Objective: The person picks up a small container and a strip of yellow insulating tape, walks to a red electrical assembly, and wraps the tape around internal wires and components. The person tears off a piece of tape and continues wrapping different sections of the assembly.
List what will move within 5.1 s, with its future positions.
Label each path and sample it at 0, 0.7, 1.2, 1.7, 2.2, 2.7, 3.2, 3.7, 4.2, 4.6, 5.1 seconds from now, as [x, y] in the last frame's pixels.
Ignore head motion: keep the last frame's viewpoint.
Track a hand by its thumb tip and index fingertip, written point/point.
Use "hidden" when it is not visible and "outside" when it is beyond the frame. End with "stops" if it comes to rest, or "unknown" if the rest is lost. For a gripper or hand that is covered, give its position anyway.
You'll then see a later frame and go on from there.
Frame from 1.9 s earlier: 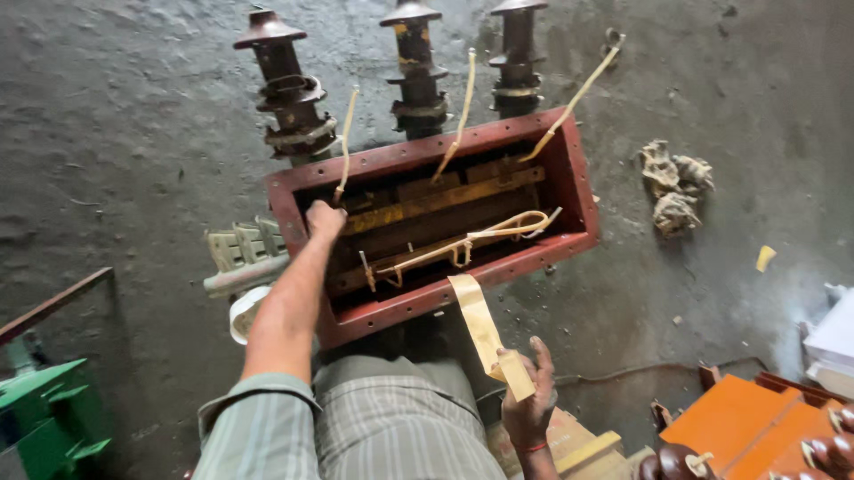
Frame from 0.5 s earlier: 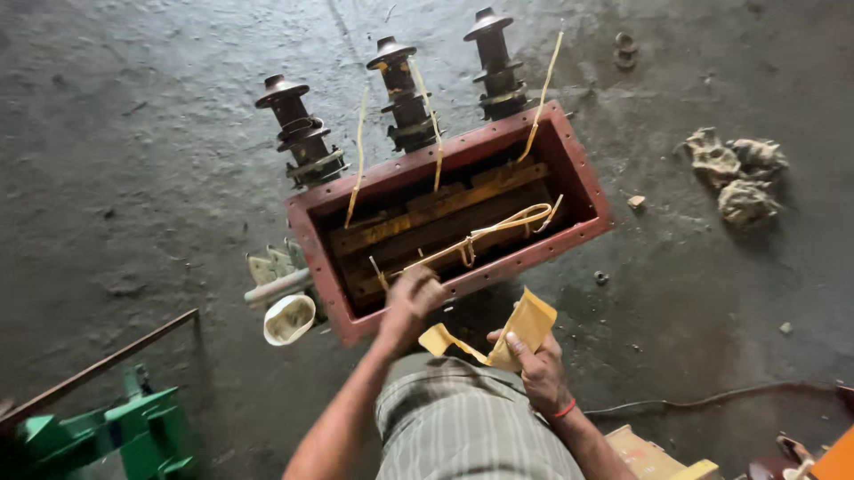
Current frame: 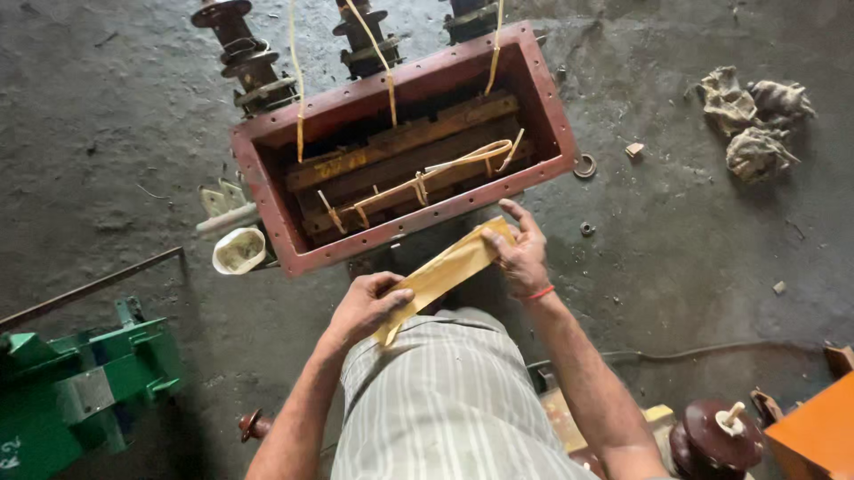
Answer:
yellow insulating tape strip: [444, 272] [455, 303] [465, 298] [500, 255] [333, 202] [255, 330] [201, 444] outside outside outside outside
short yellow insulating tape piece: hidden hidden hidden [298, 280] [237, 408] outside outside outside outside outside hidden
left hand: [408, 294]/[408, 289] [419, 306]/[406, 321] [421, 290]/[414, 303] [320, 222]/[318, 231] [231, 403]/[234, 393] outside outside outside outside outside outside
right hand: [487, 233]/[502, 204] [524, 270]/[535, 255] [544, 289]/[563, 274] [493, 262]/[500, 241] [346, 213]/[343, 199] [199, 345]/[199, 329] [170, 468]/[180, 445] outside outside outside outside

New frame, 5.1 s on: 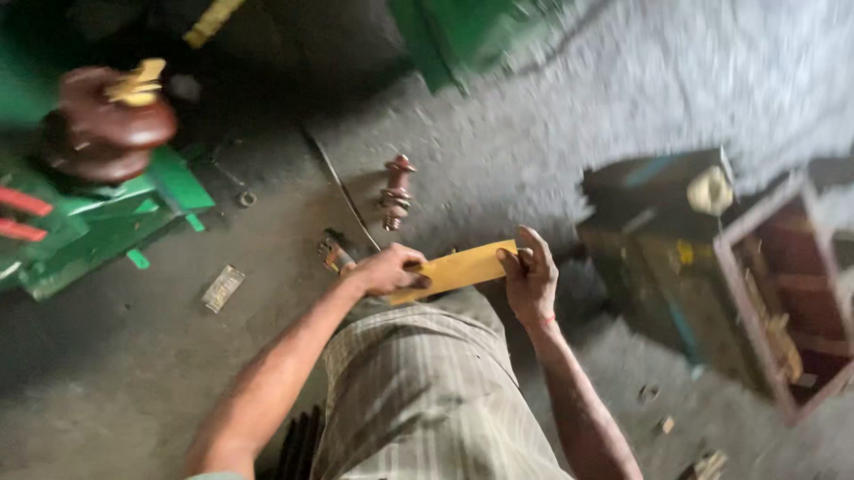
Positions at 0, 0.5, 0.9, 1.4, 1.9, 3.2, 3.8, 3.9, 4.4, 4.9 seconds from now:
yellow insulating tape strip: [460, 268] [523, 328] [556, 339] [590, 312] [571, 288] [567, 290] [550, 276] [545, 289] [542, 399] [733, 323]
left hand: [426, 286]/[425, 271] [498, 303]/[489, 306] [542, 298]/[537, 301] [585, 269]/[586, 276] [576, 240]/[574, 246] [574, 252]/[570, 248] [570, 240]/[568, 231] [562, 259]/[565, 252] [585, 284]/[584, 273] [725, 330]/[723, 333]
right hand: [500, 254]/[519, 228] [560, 359]/[567, 338] [580, 376]/[589, 359] [605, 352]/[616, 344] [565, 337]/[577, 328] [563, 322]/[581, 338] [548, 314]/[541, 324] [540, 326]/[531, 336] [567, 443]/[579, 456] [734, 338]/[775, 351]

